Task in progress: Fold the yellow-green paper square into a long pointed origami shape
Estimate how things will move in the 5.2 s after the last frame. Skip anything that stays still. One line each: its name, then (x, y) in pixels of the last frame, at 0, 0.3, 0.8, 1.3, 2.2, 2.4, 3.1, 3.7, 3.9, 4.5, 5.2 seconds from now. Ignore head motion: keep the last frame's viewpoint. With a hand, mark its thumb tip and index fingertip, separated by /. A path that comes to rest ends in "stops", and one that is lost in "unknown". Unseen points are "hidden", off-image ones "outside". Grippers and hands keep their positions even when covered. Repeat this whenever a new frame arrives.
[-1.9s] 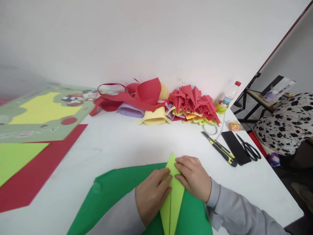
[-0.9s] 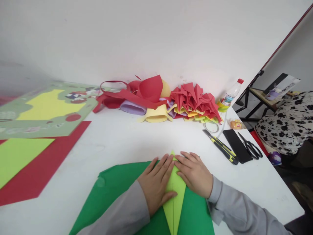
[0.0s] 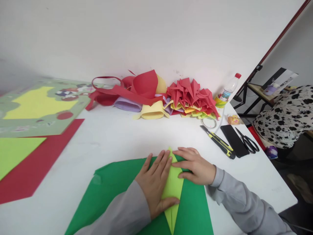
yellow-green folded origami paper: (172, 185) (171, 185) (171, 185) (171, 185) (171, 184) (171, 185) (171, 184) (174, 172) stops
left hand: (179, 198)/(172, 159) (181, 202)/(172, 156) (181, 204)/(173, 156) (181, 194)/(174, 154) (181, 194)/(173, 154) (181, 196)/(172, 154) (180, 196)/(172, 153) (167, 182)/(169, 155) (168, 183)/(168, 154) (174, 191)/(175, 159) (176, 202)/(174, 159)

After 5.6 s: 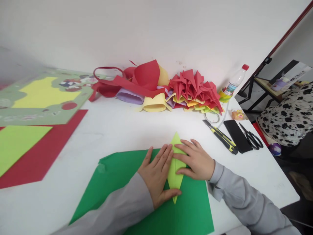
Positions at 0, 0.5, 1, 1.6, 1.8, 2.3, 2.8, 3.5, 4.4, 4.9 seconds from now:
yellow-green folded origami paper: (176, 166) (179, 157) (183, 155) (184, 158) stops
left hand: (181, 189)/(174, 152) (178, 188)/(171, 151) (166, 165)/(171, 154) (164, 166)/(170, 165) (175, 180)/(175, 169) (177, 181)/(174, 166) (177, 179)/(173, 167) (181, 179)/(174, 167) (177, 177)/(172, 166) (181, 178)/(172, 168)
right hand: (175, 175)/(172, 156) (179, 161)/(183, 147) (184, 156)/(183, 151) (181, 158)/(179, 154) (180, 157)/(178, 153) (178, 158)/(173, 153) (179, 159)/(174, 155) stops

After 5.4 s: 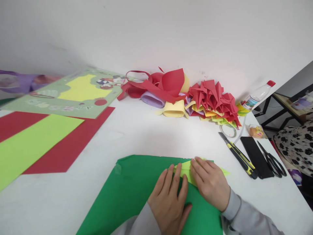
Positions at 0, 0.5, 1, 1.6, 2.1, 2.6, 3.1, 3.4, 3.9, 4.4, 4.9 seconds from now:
left hand: (192, 198)/(186, 179) (190, 196)/(184, 175) (181, 190)/(183, 174) (175, 182)/(180, 172) (176, 185)/(180, 176) (178, 184)/(180, 177) (179, 183)/(179, 177) (178, 183)/(179, 176) (174, 180)/(178, 173) (173, 181)/(184, 167) (169, 182)/(178, 170)
right hand: (194, 174)/(189, 168) (194, 175)/(189, 169) (195, 175)/(189, 169) (196, 177)/(189, 170) (196, 177)/(189, 170) (196, 177)/(189, 170) (196, 177)/(190, 169) (196, 177)/(190, 170) (196, 177)/(190, 170) (195, 178)/(189, 171) (185, 179)/(183, 165)

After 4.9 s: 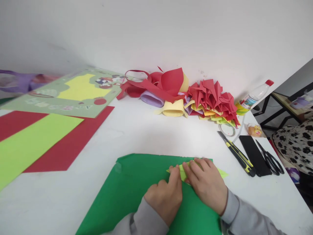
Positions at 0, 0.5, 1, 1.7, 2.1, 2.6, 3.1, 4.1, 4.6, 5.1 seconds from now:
yellow-green folded origami paper: (195, 172) (194, 172) (194, 172) (194, 172) (196, 171) (196, 155) (197, 156) (179, 149) (183, 152) (187, 152)
left hand: (169, 180)/(177, 168) (164, 181)/(167, 172) (169, 192)/(175, 179) (182, 187)/(178, 175) (181, 178)/(178, 167) (177, 171)/(181, 168) (180, 176)/(187, 167) (188, 167)/(181, 174) (194, 175)/(187, 175) (196, 182)/(189, 179)
right hand: (184, 177)/(183, 164) (185, 177)/(183, 163) (184, 177)/(183, 164) (185, 177)/(182, 165) (185, 182)/(191, 167) (197, 171)/(193, 166) (195, 173)/(190, 162) (197, 178)/(196, 164) (185, 188)/(186, 166) (188, 191)/(183, 173)

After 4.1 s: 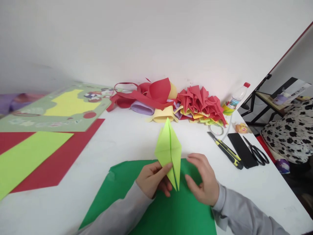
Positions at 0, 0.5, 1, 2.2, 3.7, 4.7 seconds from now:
yellow-green folded origami paper: (169, 151) (174, 154) (178, 153) (180, 177) (180, 212) (184, 208)
left hand: (179, 166)/(173, 174) (184, 172)/(179, 175) (186, 178)/(181, 177) (183, 170)/(178, 184) (191, 187)/(178, 206) (194, 191)/(186, 207)
right hand: (187, 175)/(185, 163) (176, 185)/(178, 167) (178, 187)/(176, 173) (186, 169)/(183, 181) (183, 173)/(185, 180) (188, 162)/(188, 170)

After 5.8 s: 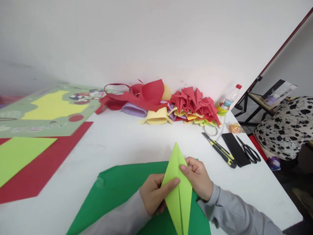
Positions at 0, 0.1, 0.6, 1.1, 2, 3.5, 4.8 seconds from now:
yellow-green folded origami paper: (178, 185) (180, 182) (180, 182) (179, 183) (175, 189) (172, 214) (173, 211)
left hand: (182, 177)/(174, 193) (180, 174)/(174, 191) (180, 175)/(172, 192) (179, 176)/(172, 194) (178, 173)/(176, 184) (169, 165)/(160, 189) (171, 168)/(164, 183)
right hand: (182, 165)/(182, 170) (182, 163)/(182, 168) (178, 171)/(179, 165) (178, 172)/(179, 164) (178, 172)/(176, 176) (168, 186)/(179, 195) (172, 180)/(179, 189)

